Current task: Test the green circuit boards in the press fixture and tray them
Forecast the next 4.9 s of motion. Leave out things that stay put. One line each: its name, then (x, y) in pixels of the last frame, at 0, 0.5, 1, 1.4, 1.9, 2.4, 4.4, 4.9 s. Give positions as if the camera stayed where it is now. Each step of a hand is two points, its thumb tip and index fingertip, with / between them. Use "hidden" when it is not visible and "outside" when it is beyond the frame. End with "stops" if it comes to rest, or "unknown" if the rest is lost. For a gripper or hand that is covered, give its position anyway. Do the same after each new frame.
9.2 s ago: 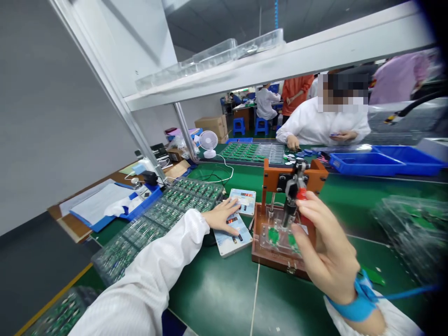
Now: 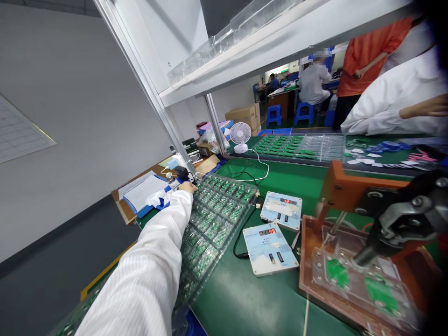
red-handled press lever: outside outside outside outside outside outside (442, 119) (442, 119)
bunch of green circuit boards: hidden (267, 334) (309, 332) hidden hidden hidden hidden hidden
left hand: (199, 187)/(195, 189) outside (303, 333)/outside outside (307, 318)/outside (315, 330)/outside unknown

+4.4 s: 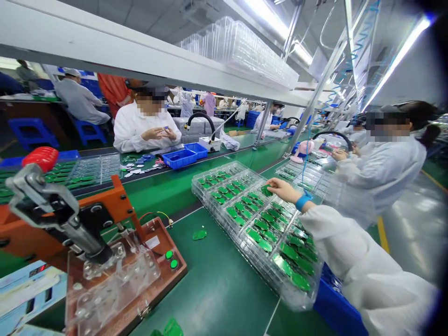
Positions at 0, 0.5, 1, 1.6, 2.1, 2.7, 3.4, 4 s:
red-handled press lever: (41, 160) (41, 160) (41, 160) (41, 160) (41, 160) (41, 160) outside hidden
green circuit board: hidden hidden hidden outside outside (95, 318) (82, 327) (82, 327)
green circuit board: hidden hidden hidden outside (128, 304) (124, 295) (111, 306) (111, 306)

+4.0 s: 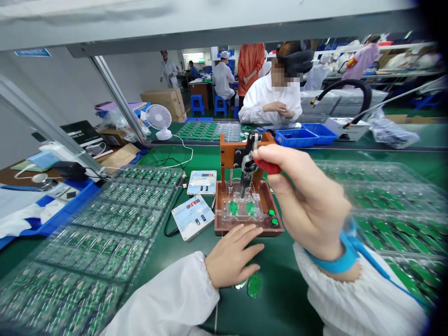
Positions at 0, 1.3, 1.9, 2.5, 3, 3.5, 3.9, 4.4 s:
red-handled press lever: (268, 165) (257, 171) (257, 170) (257, 170) (257, 170) (257, 169) (256, 169) (257, 175)
left hand: (260, 268)/(263, 248) (204, 217)/(207, 189) (205, 221)/(208, 189) (198, 222)/(201, 189) (198, 223)/(202, 189) (199, 224)/(204, 189) (195, 191)/(192, 183) (179, 181)/(173, 189)
right hand: (271, 175)/(254, 151) (250, 202)/(253, 181) (248, 202)/(252, 181) (248, 202)/(251, 181) (249, 204)/(251, 183) (248, 203)/(252, 181) (249, 202)/(251, 183) (254, 196)/(252, 176)

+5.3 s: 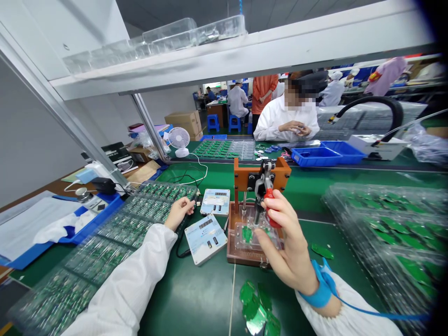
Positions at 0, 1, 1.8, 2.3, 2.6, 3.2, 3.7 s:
red-handled press lever: (272, 207) (271, 206) (271, 206) (272, 207) (273, 206) (267, 128) (262, 135)
left hand: (197, 201)/(190, 208) (199, 202)/(192, 208) (199, 203)/(192, 209) (199, 203)/(192, 209) (199, 203)/(191, 209) (200, 204)/(193, 210) (227, 221)/(231, 219)
right hand: (260, 231)/(267, 211) (264, 228)/(267, 212) (264, 229)/(268, 213) (266, 228)/(269, 214) (270, 224)/(266, 213) (266, 107)/(252, 120) (280, 219)/(276, 216)

